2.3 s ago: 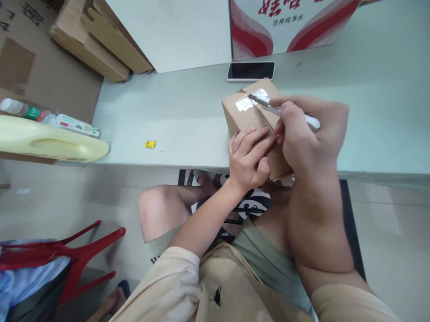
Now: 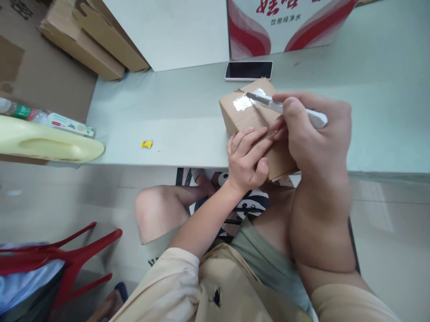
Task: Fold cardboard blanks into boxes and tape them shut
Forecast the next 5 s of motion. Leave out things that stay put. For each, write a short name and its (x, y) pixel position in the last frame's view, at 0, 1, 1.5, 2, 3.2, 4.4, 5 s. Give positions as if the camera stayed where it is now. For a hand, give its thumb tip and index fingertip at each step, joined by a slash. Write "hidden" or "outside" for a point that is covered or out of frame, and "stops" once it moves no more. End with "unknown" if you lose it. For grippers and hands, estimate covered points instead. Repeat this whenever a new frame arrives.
small taped cardboard box: (257, 123) (257, 123) (256, 123) (259, 124) (256, 125) (265, 127) (227, 122)
white utility knife: (286, 107) (285, 109) (289, 114) (309, 117) (281, 107) (346, 115) (271, 111)
left hand: (266, 160)/(273, 137) (266, 160)/(272, 138) (266, 160)/(273, 138) (265, 160)/(272, 138) (266, 162)/(272, 140) (259, 162)/(267, 140) (183, 142)/(192, 136)
right hand: (289, 102)/(269, 102) (288, 104)/(269, 106) (292, 105)/(271, 109) (309, 107)/(283, 110) (281, 102)/(264, 101) (354, 106)/(322, 98) (261, 119)/(267, 95)

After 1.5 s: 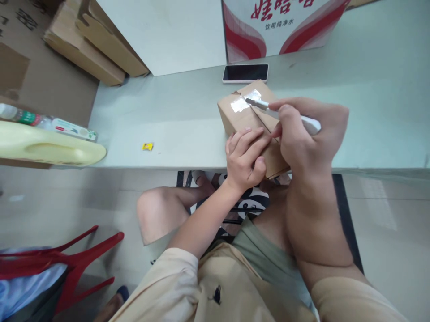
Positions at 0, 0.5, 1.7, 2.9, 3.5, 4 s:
small taped cardboard box: (253, 123) (256, 124) (252, 125) (261, 127) (225, 123) (223, 106)
white utility knife: (282, 114) (302, 116) (272, 108) (333, 112) (269, 110) (271, 112)
left hand: (263, 159)/(269, 137) (262, 159)/(269, 137) (262, 160)/(269, 139) (256, 161)/(263, 139) (183, 143)/(191, 138) (187, 120)/(185, 112)
right hand: (285, 106)/(266, 110) (301, 107)/(276, 111) (273, 102)/(259, 102) (339, 105)/(310, 98) (258, 120)/(262, 96) (262, 126)/(267, 103)

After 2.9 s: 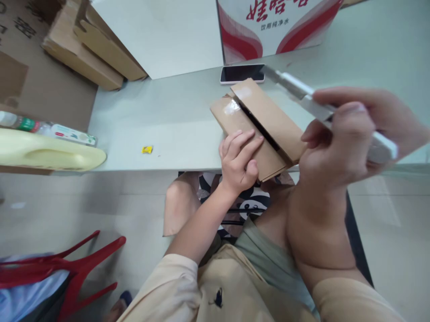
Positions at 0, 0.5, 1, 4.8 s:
small taped cardboard box: (259, 127) (220, 125) (220, 111) (212, 176)
white utility knife: (329, 112) (263, 112) (267, 116) (261, 119)
left hand: (255, 161)/(262, 139) (182, 146)/(190, 140) (185, 123)/(184, 115) unknown
right hand: (336, 104)/(306, 98) (256, 120)/(260, 97) (260, 126)/(264, 103) (247, 146)/(248, 144)

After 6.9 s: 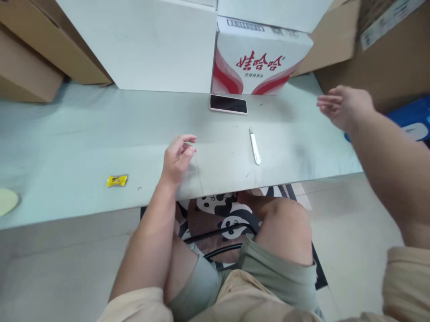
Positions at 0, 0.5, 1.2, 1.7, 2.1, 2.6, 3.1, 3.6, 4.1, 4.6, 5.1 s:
white utility knife: (255, 148) (251, 148) (9, 32) outside outside outside (118, 87) (270, 147) (282, 147) (292, 153) (302, 160)
brown cardboard box with tape strips: hidden hidden hidden hidden (25, 68) (47, 65) (142, 115) (218, 154) (228, 150) (223, 147) (235, 153)
left hand: (192, 147)/(197, 140) (168, 153)/(175, 144) (90, 151)/(109, 152) (64, 153)/(88, 157) (83, 154)/(99, 160) (73, 155)/(88, 163) (12, 169)/(13, 165) (93, 153)/(125, 141) (181, 148)/(192, 139) (192, 150)/(172, 119) (187, 148)/(194, 146)

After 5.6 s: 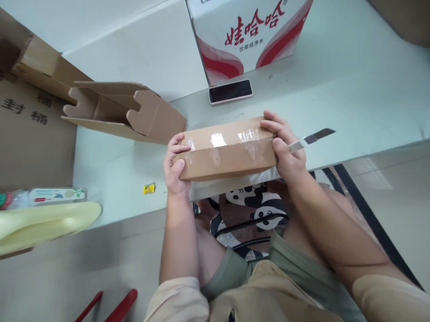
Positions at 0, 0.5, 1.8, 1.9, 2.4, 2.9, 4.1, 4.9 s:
white utility knife: (300, 144) (304, 135) (299, 168) (298, 166) (286, 162) (291, 127) (265, 189) (294, 203)
brown cardboard box with tape strips: (227, 150) (221, 146) (219, 114) (220, 117) (223, 132) (219, 140) (216, 138) (216, 138)
left hand: (182, 164)/(188, 151) (175, 161)/(180, 151) (199, 145)/(207, 141) (199, 145)/(207, 141) (199, 157)/(192, 138) (208, 165)/(216, 145) (214, 169)/(219, 143) (214, 169)/(218, 143)
right hand: (276, 142)/(259, 125) (276, 128)/(271, 120) (267, 170)/(242, 144) (266, 169)/(241, 143) (254, 167)/(233, 156) (285, 128)/(277, 127) (247, 182)/(242, 186) (260, 188)/(260, 195)

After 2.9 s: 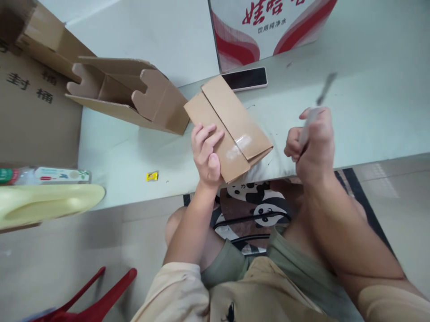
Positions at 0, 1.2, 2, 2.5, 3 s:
white utility knife: (310, 121) (275, 187) (307, 205) (286, 137) (278, 128)
left hand: (214, 156)/(224, 135) (220, 160)/(227, 133) (220, 161)/(226, 133) (212, 163)/(217, 138) (186, 151)/(191, 143)
right hand: (304, 121)/(293, 120) (255, 177)/(250, 181) (271, 185)/(269, 192) (271, 141)/(272, 121) (268, 151)/(262, 142)

